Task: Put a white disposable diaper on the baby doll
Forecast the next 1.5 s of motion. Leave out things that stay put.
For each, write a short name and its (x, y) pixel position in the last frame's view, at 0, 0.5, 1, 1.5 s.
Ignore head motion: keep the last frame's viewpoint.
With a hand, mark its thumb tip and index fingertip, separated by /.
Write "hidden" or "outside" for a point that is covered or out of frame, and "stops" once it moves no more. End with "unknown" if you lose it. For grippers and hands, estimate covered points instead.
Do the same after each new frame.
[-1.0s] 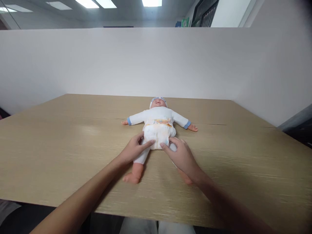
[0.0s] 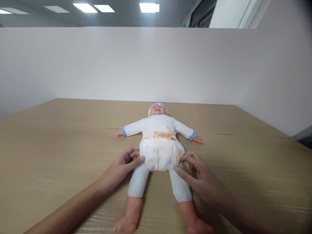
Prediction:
left hand: (145, 157)/(145, 154) (140, 161)/(143, 148) (139, 134)/(144, 142) (140, 137)/(143, 142)
right hand: (176, 168)/(176, 165) (182, 171)/(179, 152) (179, 140)/(177, 151) (177, 142)/(179, 155)

